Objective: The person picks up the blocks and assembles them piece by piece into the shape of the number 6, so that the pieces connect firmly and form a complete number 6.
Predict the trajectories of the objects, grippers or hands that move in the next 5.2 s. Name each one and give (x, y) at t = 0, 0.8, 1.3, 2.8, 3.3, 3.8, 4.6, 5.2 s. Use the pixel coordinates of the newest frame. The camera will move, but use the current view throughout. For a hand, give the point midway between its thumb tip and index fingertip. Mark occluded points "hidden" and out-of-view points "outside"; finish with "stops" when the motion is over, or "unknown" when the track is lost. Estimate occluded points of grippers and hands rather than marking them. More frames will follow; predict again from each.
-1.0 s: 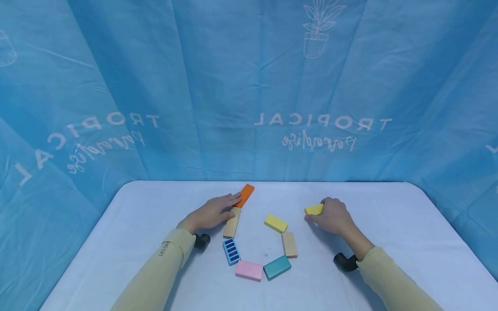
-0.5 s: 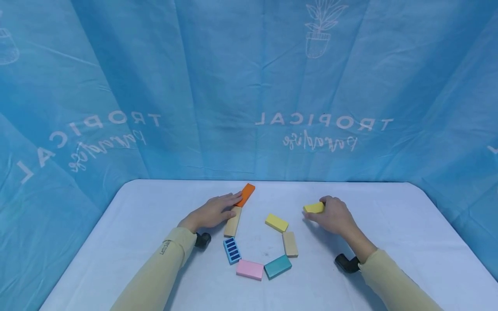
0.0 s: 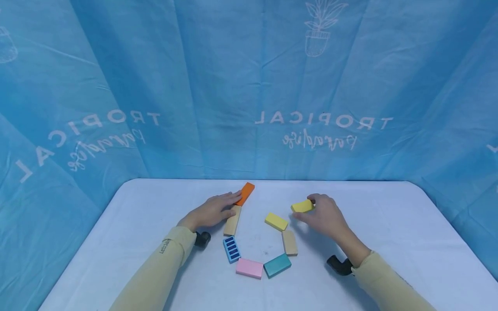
yellow rectangular block: (303, 206) (281, 211) (268, 216) (250, 229) (248, 231) stops
right hand: (295, 206) (273, 211) (261, 216) (242, 231) (241, 233) (243, 232) (253, 222) (270, 213)

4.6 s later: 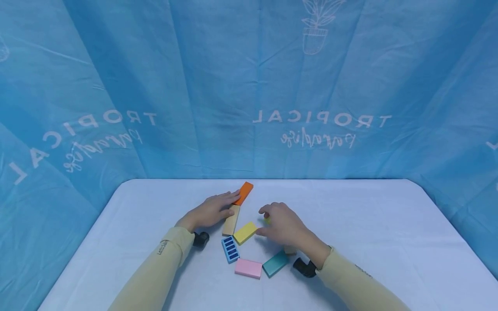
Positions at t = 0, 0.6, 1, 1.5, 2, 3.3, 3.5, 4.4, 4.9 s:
right hand: (252, 222) (268, 212) (270, 215) (270, 218) (269, 218) (263, 221) (262, 222) (271, 222) (280, 233)

